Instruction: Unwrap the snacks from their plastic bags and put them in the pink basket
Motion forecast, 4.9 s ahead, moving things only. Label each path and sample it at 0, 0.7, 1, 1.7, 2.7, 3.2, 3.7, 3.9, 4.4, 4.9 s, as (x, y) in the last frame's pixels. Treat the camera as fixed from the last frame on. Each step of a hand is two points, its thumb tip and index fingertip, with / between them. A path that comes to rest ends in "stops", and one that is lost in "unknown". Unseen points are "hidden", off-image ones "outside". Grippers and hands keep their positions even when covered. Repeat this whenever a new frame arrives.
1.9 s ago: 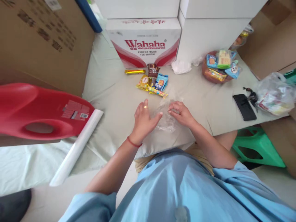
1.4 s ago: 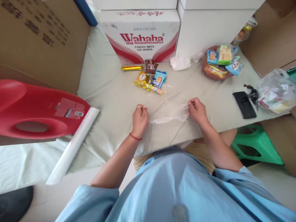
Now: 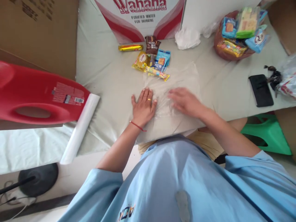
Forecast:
clear plastic wrap sheet: (173, 91) (176, 104) (175, 103) (175, 103) (174, 103) (171, 104) (169, 99) (170, 98) (175, 95) (174, 95)
yellow snack packet: (142, 60) (142, 60) (142, 60) (167, 100) (170, 97) stops
left hand: (155, 100)/(153, 90) (159, 113)/(155, 98) (157, 111)/(155, 97) (158, 111)/(156, 97) (151, 119)/(158, 113) (145, 112)/(150, 99) (145, 89)/(141, 85) (146, 100)/(147, 93) (151, 93)/(152, 98) (146, 90)/(146, 91)
right hand: (176, 104)/(171, 97) (177, 78)/(173, 81) (144, 59)/(134, 58) (170, 104)/(169, 99) (191, 121)/(188, 113) (195, 103)/(192, 105) (194, 100)/(192, 101) (191, 91)/(192, 94) (191, 85)/(191, 84) (178, 72)/(180, 69)

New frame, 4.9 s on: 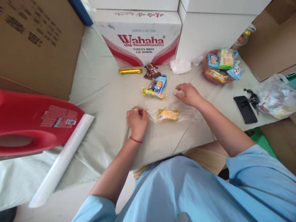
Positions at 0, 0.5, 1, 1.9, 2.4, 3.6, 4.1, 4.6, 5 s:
clear plastic wrap sheet: (171, 113) (170, 113) (157, 113) (169, 114) (160, 112) (259, 66) hidden hidden hidden
yellow snack packet: (168, 115) (168, 115) (161, 112) (166, 113) (160, 112) (264, 63) (235, 59) (238, 58) (238, 58)
left hand: (144, 110)/(144, 111) (151, 109)/(150, 111) (148, 109)/(147, 107) (166, 126)/(167, 115) (165, 126)/(166, 118) (189, 123)/(192, 122) (188, 125)/(190, 129) stops
right hand: (175, 94)/(176, 91) (168, 95)/(167, 96) (166, 120)/(158, 119) (180, 116)/(180, 110) (164, 108)/(162, 108) (275, 57)/(260, 63) (236, 57)/(237, 61) (267, 49)/(255, 52) (198, 79)/(196, 81)

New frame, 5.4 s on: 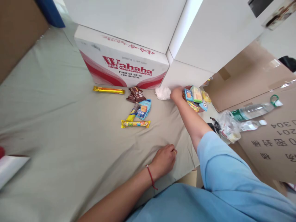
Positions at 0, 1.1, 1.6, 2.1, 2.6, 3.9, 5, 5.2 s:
clear plastic wrap sheet: (176, 101) (173, 144) (174, 141) (167, 134) (170, 137) (170, 136) (172, 126) (168, 127)
left hand: (172, 156)/(174, 159) (170, 152)/(172, 151) (174, 147)/(169, 148) (166, 137)/(163, 136) (166, 138)/(163, 132) (165, 137)/(162, 133) (152, 124)/(154, 132) (155, 125)/(161, 135)
right hand: (169, 92)/(171, 92) (184, 142)/(184, 144) (190, 139)/(187, 140) (179, 143)/(179, 144) (177, 142)/(178, 144) (176, 146)/(175, 147) (200, 150)/(194, 142) (187, 137)/(193, 126)

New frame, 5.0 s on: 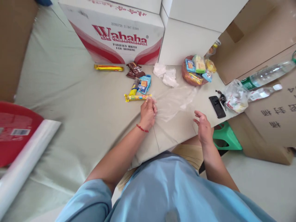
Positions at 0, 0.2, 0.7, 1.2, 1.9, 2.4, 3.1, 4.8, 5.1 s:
clear plastic wrap sheet: (175, 102) (175, 103) (168, 122) (166, 116) (149, 114) (149, 123) (165, 130) (155, 133) (155, 133)
blue cracker packet: (144, 85) (144, 85) (144, 85) (144, 85) (144, 85) (144, 85) (144, 85) hidden (180, 99)
left hand: (151, 94)/(155, 103) (154, 95)/(162, 106) (130, 117)/(142, 124) (131, 116)/(133, 121) (131, 119)/(128, 121) (128, 114)/(123, 118) (124, 104)/(119, 101) (141, 125)/(139, 116) (141, 125)/(139, 116)
right hand: (200, 117)/(195, 112) (187, 107)/(195, 98) (178, 102)/(180, 104) (174, 111)/(175, 112) (156, 111)/(156, 92) (168, 123)/(166, 126) (147, 154)/(134, 147) unknown

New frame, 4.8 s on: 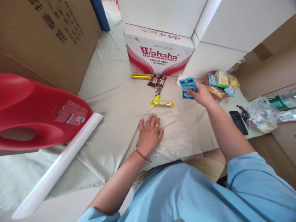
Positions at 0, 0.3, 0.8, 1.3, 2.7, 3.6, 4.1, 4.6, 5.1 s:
clear plastic wrap sheet: (176, 134) (176, 134) (176, 134) (176, 134) (176, 134) (179, 131) (175, 126) (171, 124) (179, 129)
blue cracker packet: hidden (199, 110) (203, 112) (168, 128) (172, 134) (176, 131) (176, 131) (174, 129) (173, 128)
left hand: (162, 129)/(161, 120) (162, 128)/(161, 119) (163, 128)/(161, 119) (160, 128)/(161, 118) (162, 127)/(161, 118) (154, 133)/(151, 135) (159, 134)/(164, 128) (169, 132)/(174, 127) unknown

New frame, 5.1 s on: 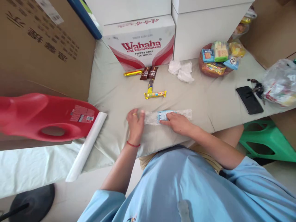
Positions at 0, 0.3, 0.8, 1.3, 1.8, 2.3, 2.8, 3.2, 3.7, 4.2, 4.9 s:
clear plastic wrap sheet: (167, 116) (172, 115) (171, 116) (168, 113) (161, 114) (172, 110) (223, 65) (217, 64) (210, 65) (214, 68) (214, 68)
blue cracker packet: (166, 116) (165, 115) (169, 115) (166, 114) (161, 114) (173, 109) (223, 64) (217, 64) (210, 65) (214, 68) (214, 68)
right hand: (167, 123)/(161, 122) (168, 123)/(163, 124) (182, 118)/(183, 112) (172, 111)/(172, 111) (161, 121)/(162, 113) (177, 103)/(174, 106) (227, 63)/(222, 59) (220, 58)/(215, 56) (217, 59)/(215, 60) (216, 48)/(227, 49) (187, 79)/(188, 78)

